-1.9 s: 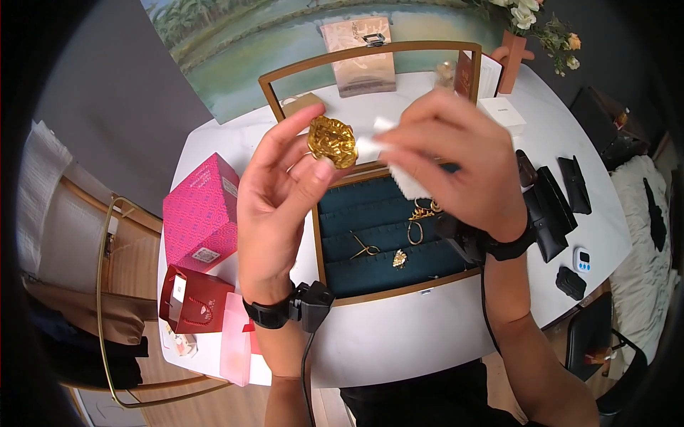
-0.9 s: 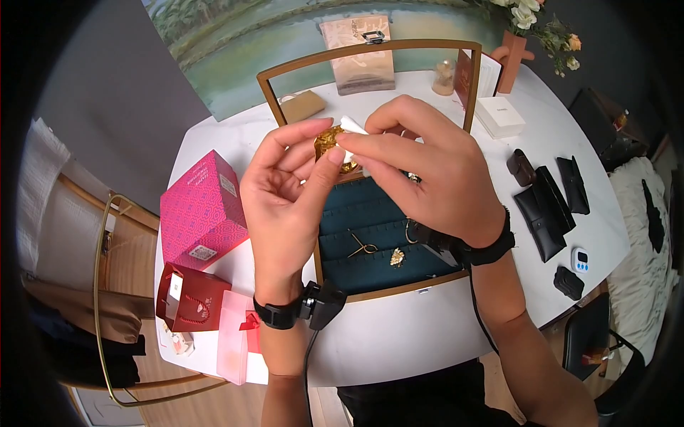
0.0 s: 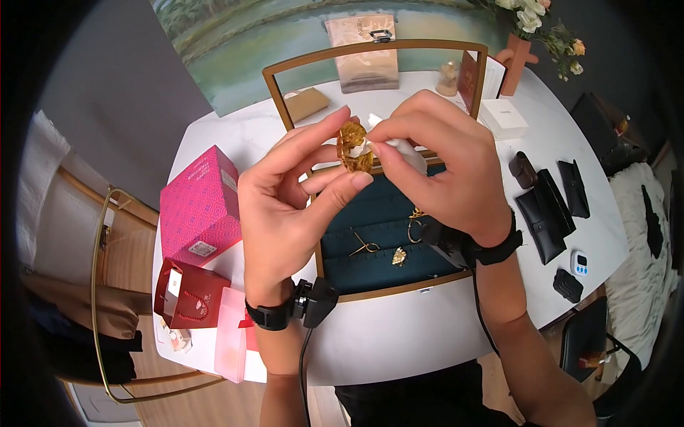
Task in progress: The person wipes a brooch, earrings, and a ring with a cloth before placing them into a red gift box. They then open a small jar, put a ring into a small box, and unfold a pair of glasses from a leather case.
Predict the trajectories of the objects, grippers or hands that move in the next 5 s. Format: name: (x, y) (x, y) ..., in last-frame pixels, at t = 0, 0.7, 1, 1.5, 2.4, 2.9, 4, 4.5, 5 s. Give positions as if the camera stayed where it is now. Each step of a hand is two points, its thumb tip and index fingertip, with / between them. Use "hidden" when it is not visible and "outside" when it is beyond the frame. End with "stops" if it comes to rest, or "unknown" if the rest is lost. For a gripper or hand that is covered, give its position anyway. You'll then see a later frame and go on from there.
round gold flower brooch: (354, 147) (360, 143) (359, 139) (356, 141) (359, 144) (352, 132) (355, 134) (346, 127) (352, 132)
white polishing cloth: (393, 149) (396, 149) (399, 149) (396, 146) (390, 171) (398, 148) (384, 155) (393, 166) (400, 164)
left hand: (361, 179)/(344, 112) (372, 175)/(352, 113) (369, 172)/(346, 108) (365, 171)/(352, 112) (369, 172)/(352, 112) (354, 151)/(337, 100) (352, 157)/(340, 115) (351, 156)/(315, 98) (358, 166)/(324, 105)
right hand: (387, 148)/(389, 139) (385, 147)/(385, 139) (386, 147)/(388, 135) (384, 145)/(386, 134) (380, 139)/(377, 134) (396, 114)/(393, 109) (392, 117)/(385, 110) (385, 120)/(375, 111) (389, 125)/(381, 105)

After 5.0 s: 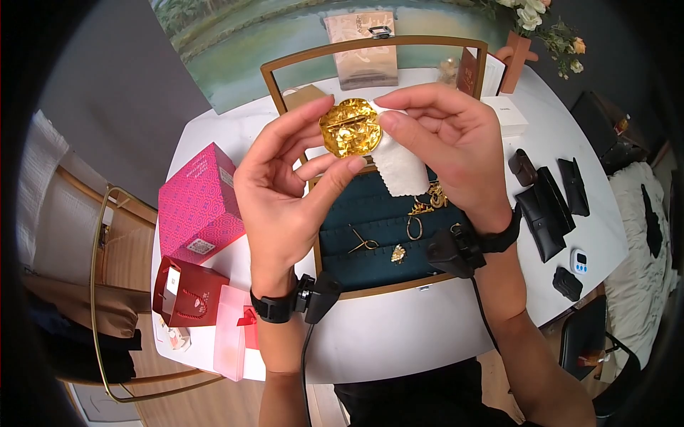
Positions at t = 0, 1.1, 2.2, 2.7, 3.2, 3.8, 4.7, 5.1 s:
round gold flower brooch: (351, 128) (356, 128) (355, 135) (355, 142) (357, 147) (360, 135) (336, 120) (324, 121)
white polishing cloth: (399, 160) hidden (400, 164) (395, 159) (389, 155) (411, 119) (400, 130) (349, 110)
left hand: (356, 162)/(322, 100) (361, 163)/(325, 100) (361, 171)/(335, 109) (363, 176)/(327, 109) (374, 174)/(350, 103) (366, 158)/(351, 104) (329, 140)/(321, 94) (330, 142)/(314, 96)

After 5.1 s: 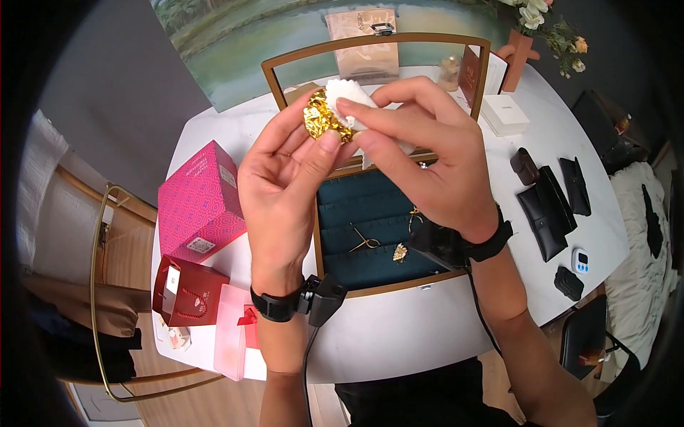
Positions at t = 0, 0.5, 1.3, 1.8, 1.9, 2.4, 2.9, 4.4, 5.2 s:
round gold flower brooch: (326, 117) (352, 121) (363, 143) (334, 118) (341, 119) (358, 134) (331, 109) (356, 124) (351, 121)
white polishing cloth: (353, 107) (386, 106) (373, 126) (367, 124) (373, 127) (394, 137) (367, 137) (391, 134) (389, 151)
left hand: (332, 139)/(316, 93) (346, 140)/(338, 97) (366, 160)/(356, 117) (334, 137)/(329, 103) (342, 139)/(335, 106) (343, 147)/(347, 112) (321, 135)/(323, 102) (344, 140)/(344, 115) (362, 151)/(347, 134)
right hand: (370, 140)/(351, 109) (402, 111)/(391, 92) (379, 120)/(372, 117) (372, 123)/(361, 101) (374, 124)/(365, 105) (386, 114)/(368, 115) (370, 117)/(355, 109) (399, 88)/(363, 106) (384, 114)/(371, 126)

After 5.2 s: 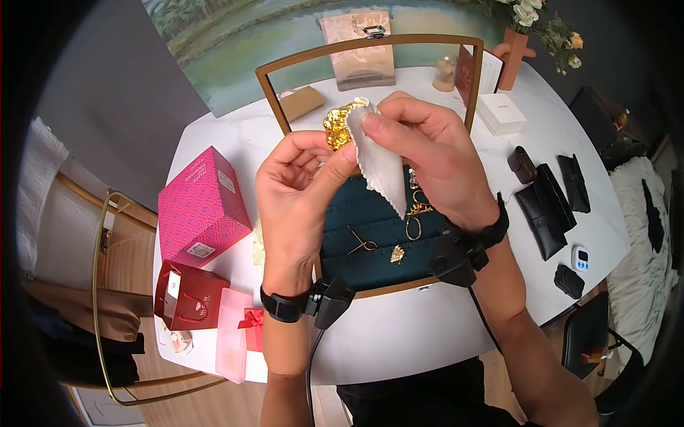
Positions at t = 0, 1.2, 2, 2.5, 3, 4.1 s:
round gold flower brooch: (341, 126) (332, 134) (340, 146) (345, 153) (330, 127) (341, 143)
white polishing cloth: (378, 155) (379, 114) (344, 135) (365, 155) (360, 140) (361, 143)
left hand: (352, 155)/(338, 139) (334, 138)/(330, 117) (341, 150)/(332, 123) (356, 164)/(344, 134) (330, 145)/(327, 118) (319, 136)/(331, 120)
right hand: (372, 119)/(361, 130) (383, 94)/(359, 110) (363, 125)/(360, 113) (363, 138)/(368, 137) (361, 131)/(355, 127) (359, 142)/(352, 122)

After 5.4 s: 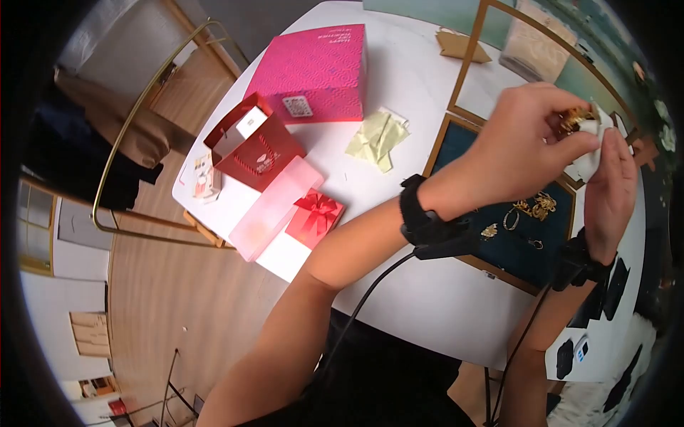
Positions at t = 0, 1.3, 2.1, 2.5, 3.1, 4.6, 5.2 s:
round gold flower brooch: (574, 120) (520, 157) (507, 182) (500, 185) stops
white polishing cloth: (591, 144) (630, 166) (612, 155) (576, 156) (561, 211) hidden (621, 144)
gold oval hoop earring: (511, 219) (511, 219) (511, 219) (511, 219) (511, 219) (549, 143) (560, 170)
left hand: (589, 148)/(584, 119) (515, 167)/(522, 145) (504, 186)/(509, 165) (522, 104)/(498, 70) (417, 29)/outside (602, 163)/(589, 171) (605, 178)/(605, 168)
right hand: (609, 147)/(593, 118) (643, 150)/(628, 143) (626, 142)/(613, 145) (580, 149)/(573, 145) (568, 218)/(570, 213) (595, 200)/(599, 191) (633, 173)/(635, 153)

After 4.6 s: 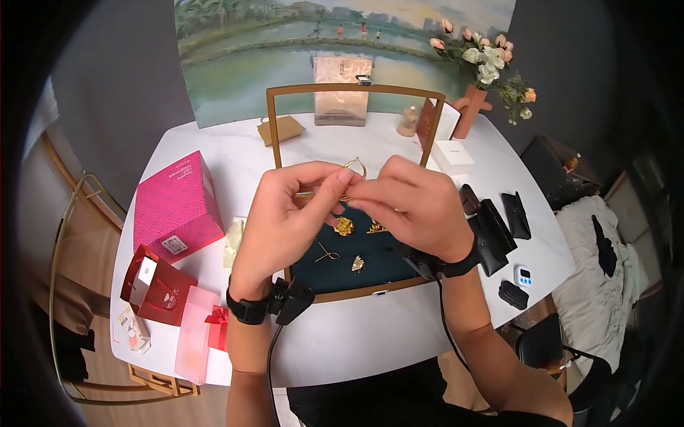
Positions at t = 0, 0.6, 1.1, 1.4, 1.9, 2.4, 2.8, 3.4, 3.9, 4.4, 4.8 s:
white polishing cloth: hidden (370, 145) (368, 181) (372, 183) (364, 180) (357, 197) (362, 203) (375, 206) (376, 205) (398, 183) (393, 189)
gold oval hoop earring: (354, 174) (376, 185) (347, 176) (351, 182) (349, 176) (348, 175) (347, 182) (355, 189) (355, 187) (350, 180) (360, 185)
left hand: (350, 175)/(358, 182) (373, 176)/(373, 169) (358, 167)/(358, 167) (361, 172)/(361, 168) (348, 170)/(351, 157) (348, 170)/(354, 152) (346, 171)/(353, 153) (351, 178)/(362, 156) (350, 177)/(359, 158) (344, 165)/(343, 154) (363, 178)/(358, 166)
right hand: (371, 197)/(366, 190) (393, 153)/(388, 139) (385, 161)/(375, 148) (379, 172)/(378, 160) (387, 155)/(386, 151) (373, 168)/(366, 166) (369, 170)/(362, 167) (377, 176)/(370, 180) (374, 175)/(368, 174) (397, 154)/(393, 152) (376, 165)/(369, 160)

